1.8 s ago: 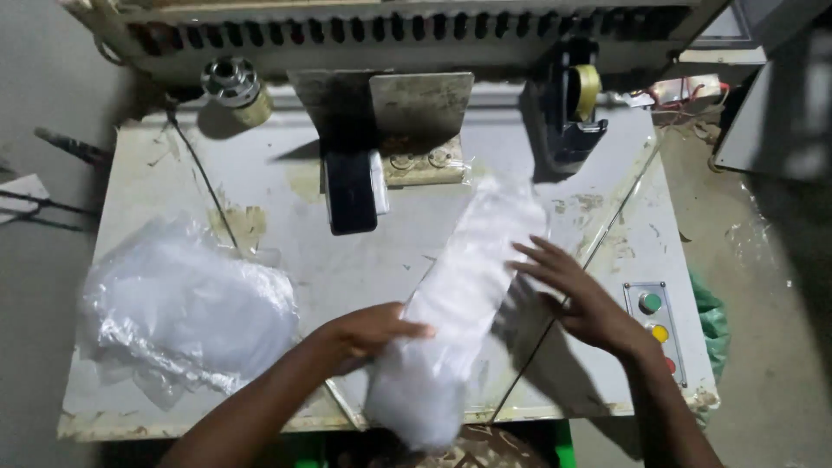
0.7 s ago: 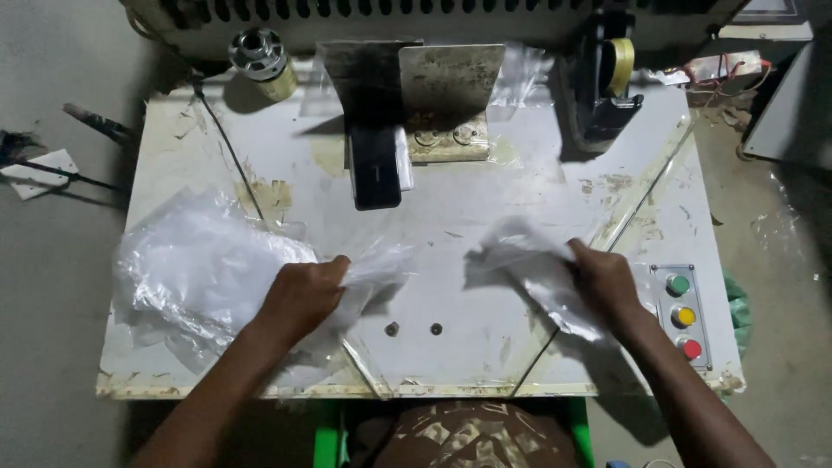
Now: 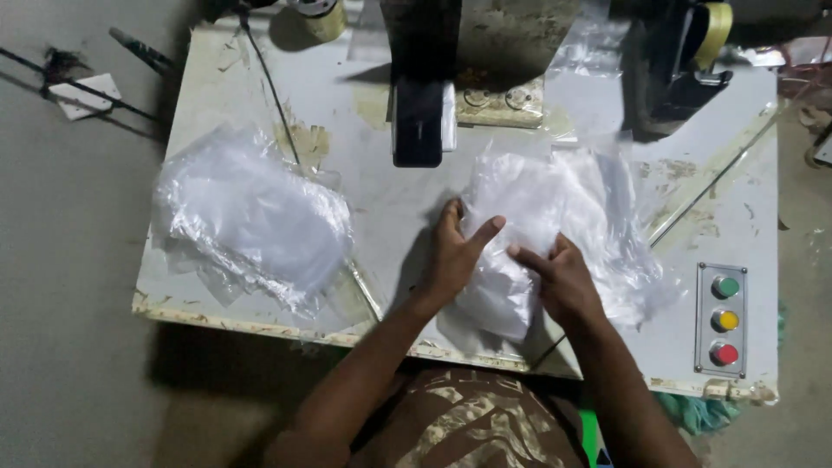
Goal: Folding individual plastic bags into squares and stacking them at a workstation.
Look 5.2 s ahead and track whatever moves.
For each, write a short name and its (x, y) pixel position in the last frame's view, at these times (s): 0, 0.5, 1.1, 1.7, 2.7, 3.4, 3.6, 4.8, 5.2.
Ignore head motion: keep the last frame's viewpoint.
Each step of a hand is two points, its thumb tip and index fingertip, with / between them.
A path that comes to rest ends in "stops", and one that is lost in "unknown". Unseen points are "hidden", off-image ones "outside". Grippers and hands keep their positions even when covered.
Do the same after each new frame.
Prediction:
bundle of clear plastic bags: (504, 247) (530, 232) (475, 364) (468, 352) (473, 225) (461, 284) (456, 235) (468, 280) (478, 297)
left hand: (503, 222)/(477, 204) (510, 271)/(497, 254) (444, 382)/(450, 392) (457, 336)/(424, 347) (269, 245)/(273, 243) (405, 284)/(410, 249) (455, 264)/(462, 243) (469, 307)/(471, 261) (479, 305)/(456, 256)
right hand: (510, 251)/(521, 242) (545, 268)/(544, 270) (536, 365)/(525, 308) (498, 354)/(479, 339) (467, 250)/(467, 214) (474, 280)/(458, 270) (473, 264)/(476, 237) (461, 330)/(468, 277) (491, 304)/(498, 266)

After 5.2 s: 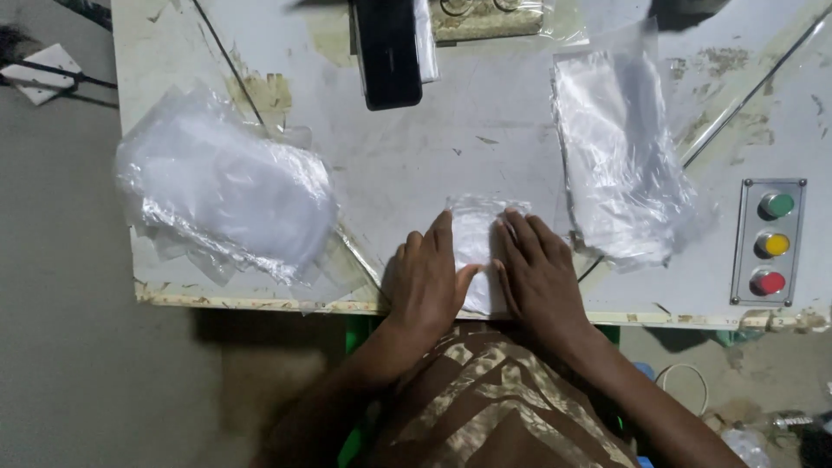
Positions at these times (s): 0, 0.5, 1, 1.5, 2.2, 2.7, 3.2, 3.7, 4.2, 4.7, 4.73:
bundle of clear plastic bags: (481, 254) (502, 310) (506, 253) (487, 235) (549, 239) (608, 302) (555, 284) stops
bundle of clear plastic bags: (621, 156) (621, 156) (621, 156) (621, 156) (621, 156) (621, 156) (624, 162) (544, 342) (477, 345) (467, 325) (470, 320)
left hand: (480, 264)/(451, 213) (478, 283)/(479, 283) (461, 220)/(487, 197) (473, 263)/(492, 237) (524, 259)/(547, 241) (541, 260)/(553, 253) (586, 153)/(547, 145) (468, 322)/(505, 311) (444, 374)/(461, 342) (447, 311)/(440, 308) (446, 302)/(437, 301)
right hand: (493, 263)/(499, 221) (506, 286)/(492, 283) (545, 186)/(542, 152) outside (704, 62)/(704, 49) (573, 253)/(629, 234) (616, 165)/(633, 140) (555, 341)/(529, 317) (526, 362)/(506, 301) (500, 328)/(481, 308) (495, 339)/(482, 304)

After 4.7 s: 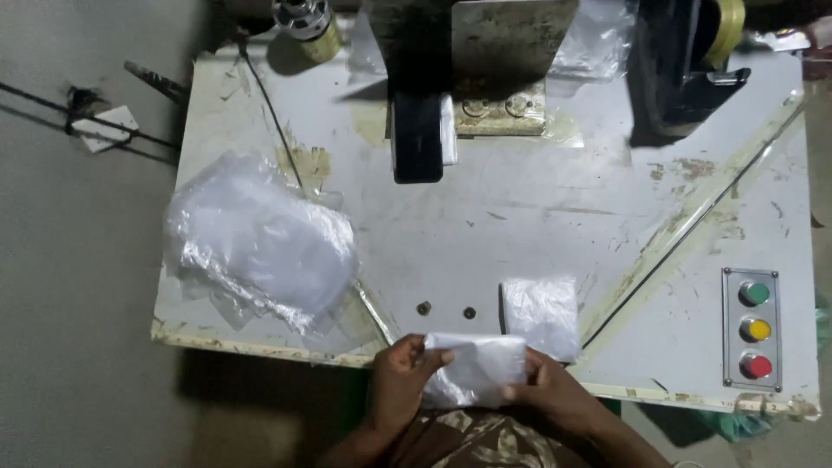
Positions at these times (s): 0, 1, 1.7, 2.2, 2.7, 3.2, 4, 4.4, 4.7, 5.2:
bundle of clear plastic bags: (474, 371) (461, 292) (411, 333) (362, 326) (480, 306) (472, 280) (494, 307) (498, 357) (502, 326) (488, 282)
left hand: (451, 352)/(443, 351) (286, 264)/(282, 266) (436, 316)/(442, 277) (479, 309)/(485, 300) (487, 306)/(483, 256) (481, 303)/(484, 250) (493, 316)/(486, 283) (477, 340)/(475, 337) (491, 331)/(495, 305) (499, 335)/(508, 314)
right hand: (499, 389)/(486, 356) (541, 285)/(536, 259) (526, 312)/(525, 301) (495, 303)/(478, 288) (501, 288)/(499, 295) (478, 301)/(487, 256) (511, 316)/(509, 280) (517, 368)/(493, 334) (524, 305)/(501, 297) (532, 240)/(519, 214)

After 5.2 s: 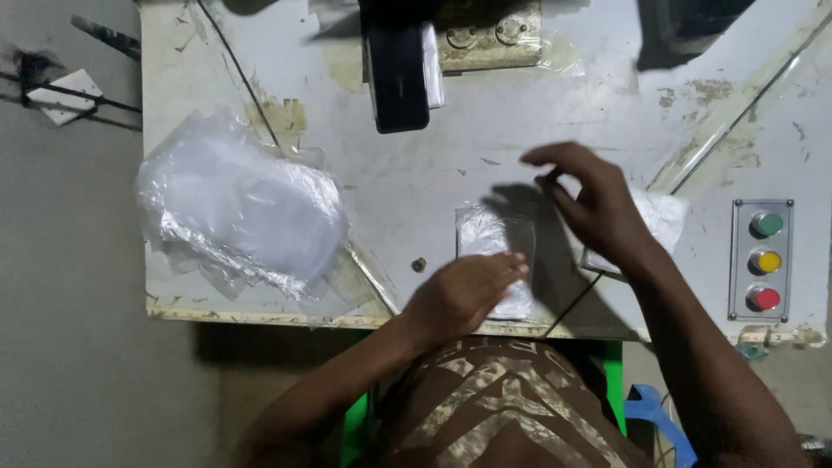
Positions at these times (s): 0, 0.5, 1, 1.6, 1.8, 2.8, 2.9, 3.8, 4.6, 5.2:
bundle of clear plastic bags: (650, 231) (650, 231) (650, 231) (650, 231) (650, 231) (650, 231) (631, 239) outside hidden hidden
bundle of clear plastic bags: (494, 254) (502, 308) (501, 317) (492, 214) (495, 216) (610, 269) (623, 263) outside hidden hidden
left hand: (506, 292)/(515, 270) (487, 273)/(485, 269) (492, 290)/(497, 263) (466, 246)/(495, 213) (484, 255)/(506, 232) (614, 238)/(623, 242) (647, 212)/(629, 183) (603, 164)/(603, 139) (492, 140)/(505, 128) (482, 136)/(492, 124)
right hand: (538, 189)/(522, 162) (501, 264)/(497, 261) (515, 282)/(501, 274) outside outside (613, 271)/(630, 257) (643, 263)/(653, 252) outside (662, 59)/(651, 50) outside

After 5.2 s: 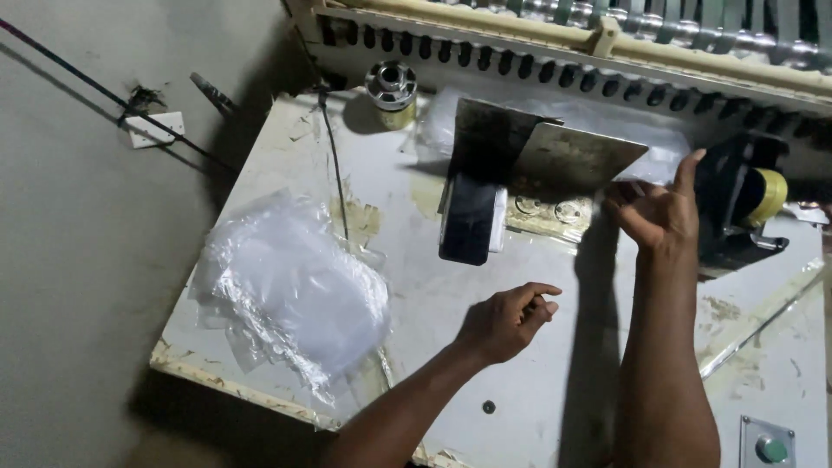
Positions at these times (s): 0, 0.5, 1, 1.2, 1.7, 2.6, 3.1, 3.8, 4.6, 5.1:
bundle of clear plastic bags: hidden hidden hidden hidden hidden (699, 235) (622, 435) (440, 442) (504, 366) (567, 393)
bundle of clear plastic bags: hidden hidden hidden hidden hidden (633, 156) (640, 293) (561, 456) (664, 365) (672, 377)
left hand: (549, 305)/(556, 295) (555, 307)/(559, 298) (560, 303)/(569, 299) (559, 302)/(571, 299) (559, 301)/(572, 299) (632, 342)/(611, 306) (626, 406)/(612, 395) (449, 410)/(455, 398) (486, 350)/(485, 367) (567, 376)/(548, 370)
right hand: (700, 151)/(632, 159) (686, 183)/(638, 187) (691, 192)/(644, 186) (694, 195)/(643, 188) (705, 197)/(639, 193) (688, 251)/(694, 247) outside/(734, 432) (539, 426)/(538, 421) (723, 362)/(724, 362) (566, 396)/(581, 391)

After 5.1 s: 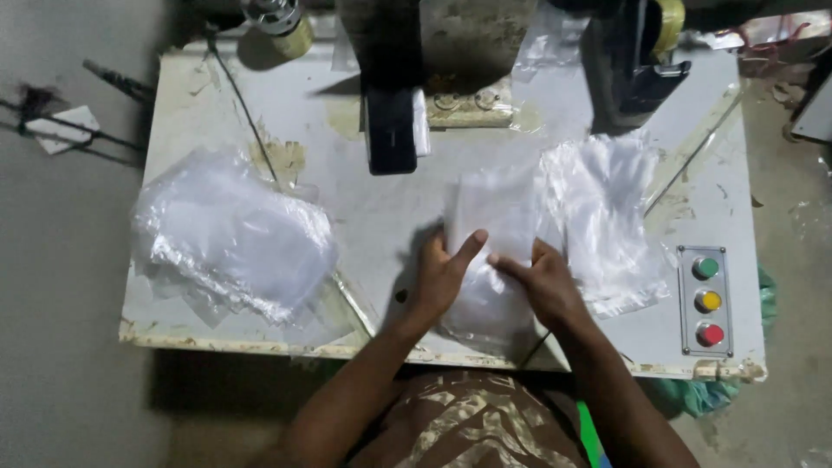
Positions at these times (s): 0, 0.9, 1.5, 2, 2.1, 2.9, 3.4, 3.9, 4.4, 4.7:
bundle of clear plastic bags: (491, 254) (460, 384) (505, 273) (497, 266) (498, 253) (454, 286) (482, 248) (480, 278) (480, 262) (445, 246)
left hand: (480, 233)/(472, 239) (426, 388)/(429, 396) (438, 305)/(429, 246) (301, 258)/(286, 247) (284, 271)/(266, 266) (399, 292)/(403, 252) (455, 286)/(457, 279) (407, 270)/(423, 262) (451, 315)/(459, 298) (474, 285)/(483, 263)
right hand: (491, 256)/(510, 252) (495, 403)/(467, 384) (523, 291)/(534, 303) (494, 282)/(497, 251) (494, 270)/(498, 235) (478, 282)/(472, 265) (502, 281)/(476, 246) (501, 292)/(484, 268) (489, 276)/(476, 248) (483, 270)/(475, 272)

